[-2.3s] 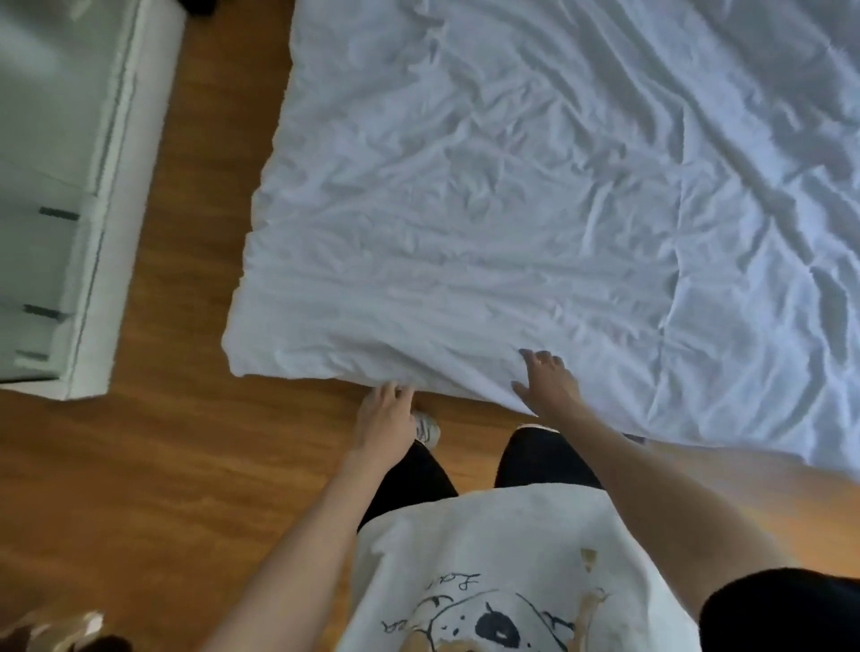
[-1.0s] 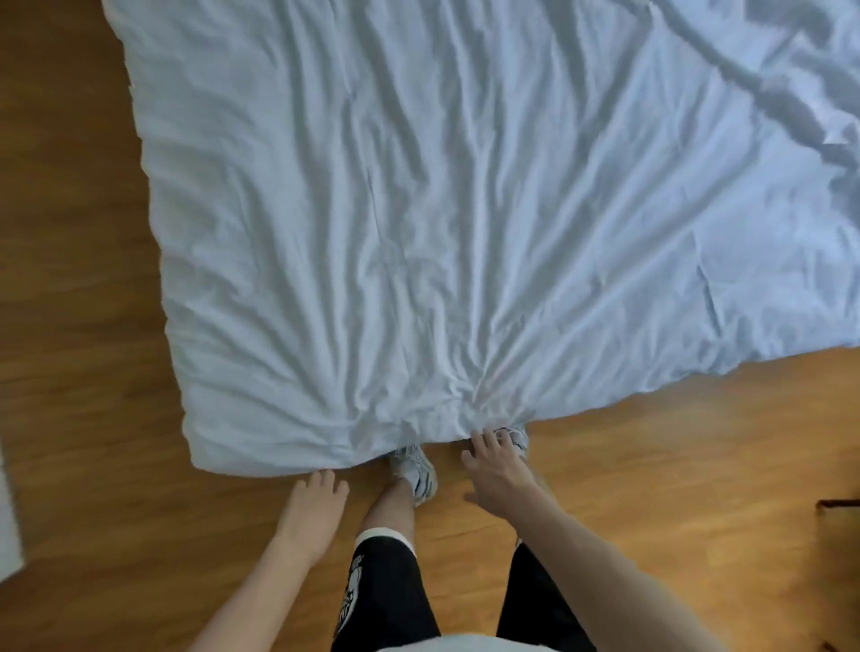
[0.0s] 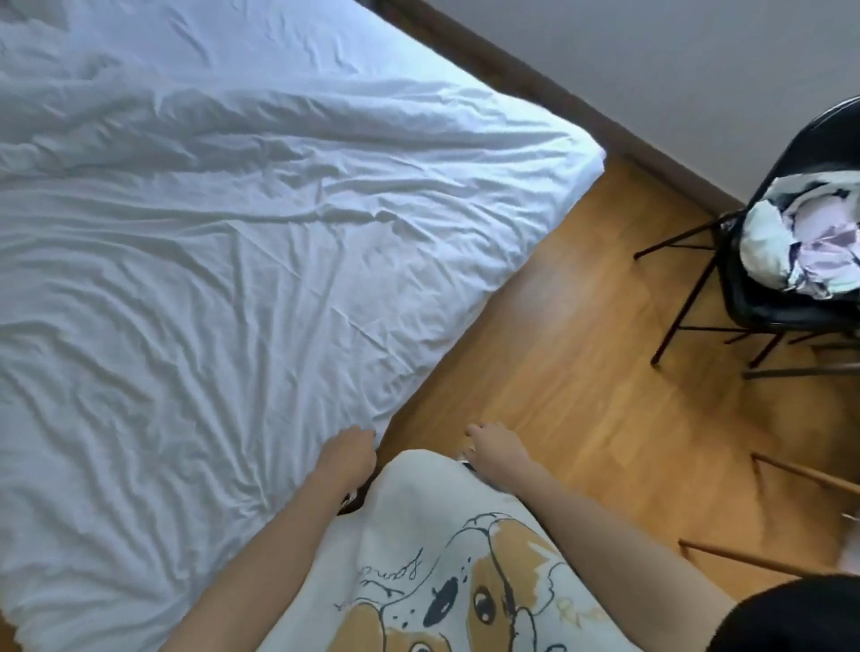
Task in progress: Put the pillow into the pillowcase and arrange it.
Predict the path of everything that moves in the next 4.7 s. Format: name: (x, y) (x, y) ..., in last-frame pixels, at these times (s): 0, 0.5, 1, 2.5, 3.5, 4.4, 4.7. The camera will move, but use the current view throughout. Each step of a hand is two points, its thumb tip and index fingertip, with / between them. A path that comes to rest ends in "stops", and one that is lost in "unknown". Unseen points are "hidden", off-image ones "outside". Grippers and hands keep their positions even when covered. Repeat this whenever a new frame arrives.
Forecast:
left hand: (365, 445)/(368, 437) (558, 328)/(553, 329) (650, 184)/(642, 190) outside outside outside outside
right hand: (465, 444)/(470, 435) (607, 346)/(608, 348) (704, 215)/(700, 224) outside outside outside outside

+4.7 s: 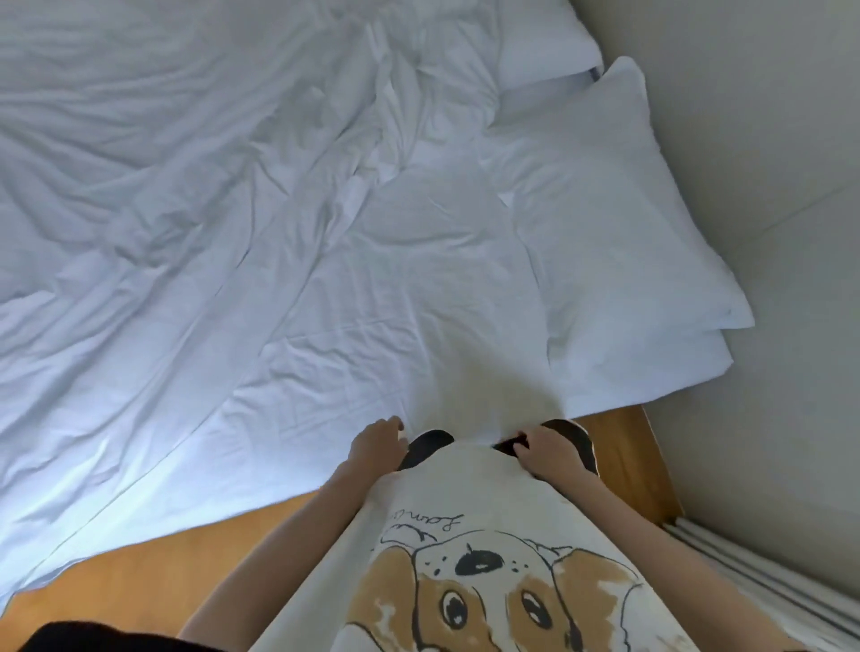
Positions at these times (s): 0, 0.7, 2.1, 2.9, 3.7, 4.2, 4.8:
white duvet: (161, 188) (161, 188) (312, 122) (289, 148) (315, 203) (396, 241) (333, 252)
left hand: (402, 435)/(400, 425) (379, 292)/(373, 292) (380, 166)/(373, 154) (427, 312)/(428, 302) (496, 351)/(488, 348) (642, 372)/(634, 356) (585, 457)/(574, 445)
right hand: (519, 442)/(521, 443) (456, 255)/(452, 257) (410, 152)/(415, 136) (475, 312)/(494, 297) (579, 342)/(594, 324) (724, 346)/(736, 327) (659, 384)/(650, 380)

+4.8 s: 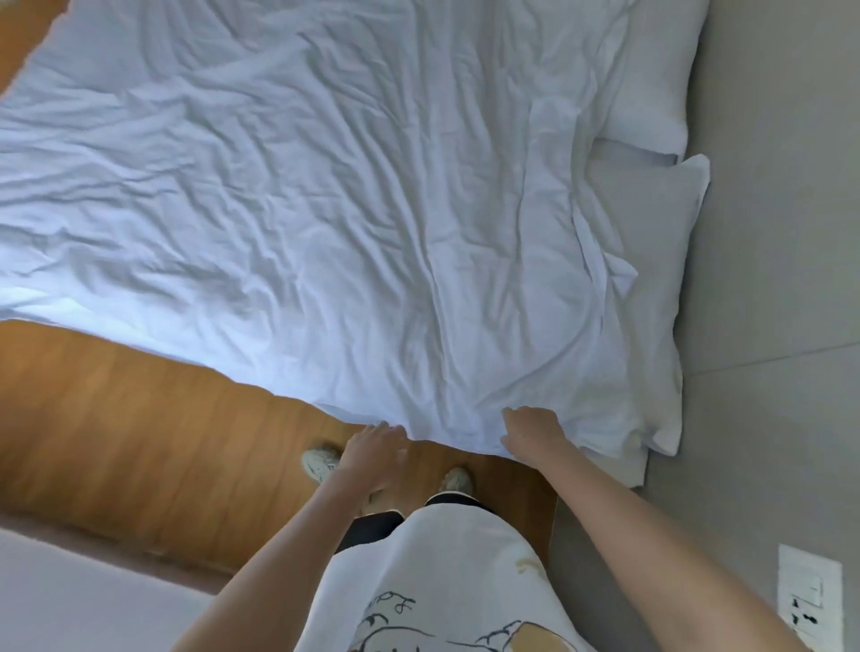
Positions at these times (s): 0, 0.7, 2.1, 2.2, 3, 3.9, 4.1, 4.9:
white duvet: (336, 188) (336, 188) (200, 238) (204, 245) (168, 232) (151, 225) (140, 215) (372, 180)
left hand: (400, 444)/(404, 433) (111, 435)/(122, 423) (36, 286)/(58, 259) (43, 291)/(67, 261) outside outside outside outside
right hand: (512, 427)/(510, 422) (238, 394)/(252, 387) (83, 309)/(109, 281) (92, 309)/(113, 281) outside/(19, 270) outside outside outside

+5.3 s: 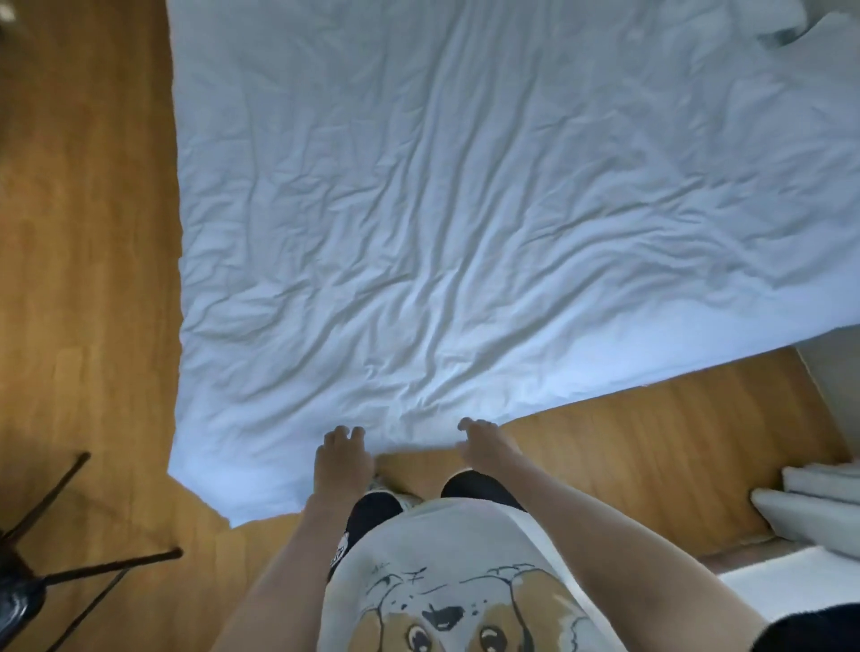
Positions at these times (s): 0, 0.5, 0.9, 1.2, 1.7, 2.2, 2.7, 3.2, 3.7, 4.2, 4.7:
white duvet: (484, 175) (484, 175) (484, 175) (484, 175) (484, 175) (484, 175) (484, 175) (740, 86) (784, 69) (802, 86) (776, 131)
left hand: (361, 450)/(358, 429) (617, 445)/(612, 432) (737, 364)/(730, 353) (820, 322)/(813, 314) outside outside outside/(839, 100) (817, 81)/(769, 80) (842, 76)/(822, 68) (858, 106)/(842, 100) outside
right hand: (461, 439)/(461, 425) (711, 452)/(702, 436) (833, 408)/(824, 401) outside outside outside outside (812, 100)/(825, 87) (858, 106)/(852, 108) outside outside

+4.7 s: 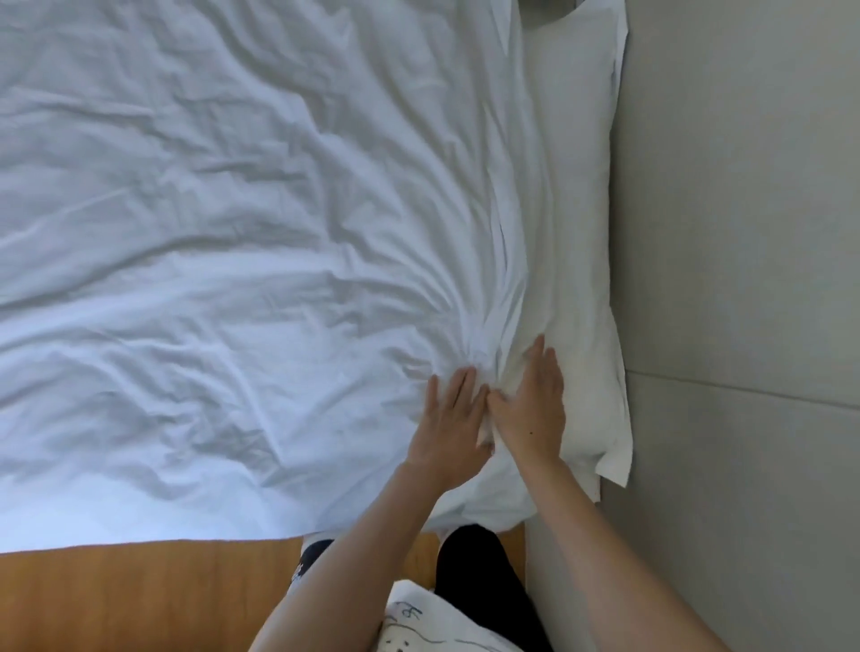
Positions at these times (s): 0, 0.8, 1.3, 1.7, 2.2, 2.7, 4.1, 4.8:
white duvet: (242, 242) (238, 307) (145, 119) stops
left hand: (487, 440)/(479, 389) (432, 452)/(426, 468) (318, 573)/(324, 538) (233, 600)/(241, 563) outside outside outside outside
right hand: (491, 384)/(540, 336) (497, 518)/(502, 548) (453, 509)/(477, 469) (363, 577)/(374, 531) (28, 642)/(64, 589) outside outside outside

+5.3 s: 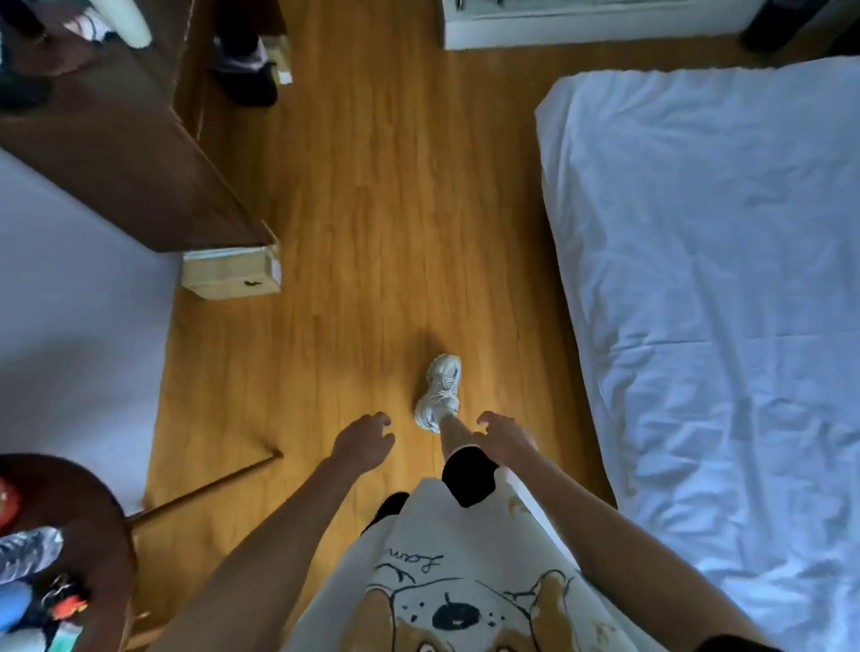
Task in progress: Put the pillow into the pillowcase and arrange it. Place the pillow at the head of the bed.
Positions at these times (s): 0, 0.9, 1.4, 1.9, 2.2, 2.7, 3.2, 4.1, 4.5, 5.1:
white duvet: (732, 323) (732, 323) (732, 323) (732, 323) (732, 323) (732, 323) (732, 323) (732, 323) (732, 323) outside
left hand: (392, 432)/(387, 419) (472, 126)/(467, 133) (517, 15)/(512, 25) outside outside outside outside outside outside outside
right hand: (472, 427)/(475, 421) (529, 132)/(529, 138) (561, 18)/(556, 34) outside outside outside outside outside outside outside

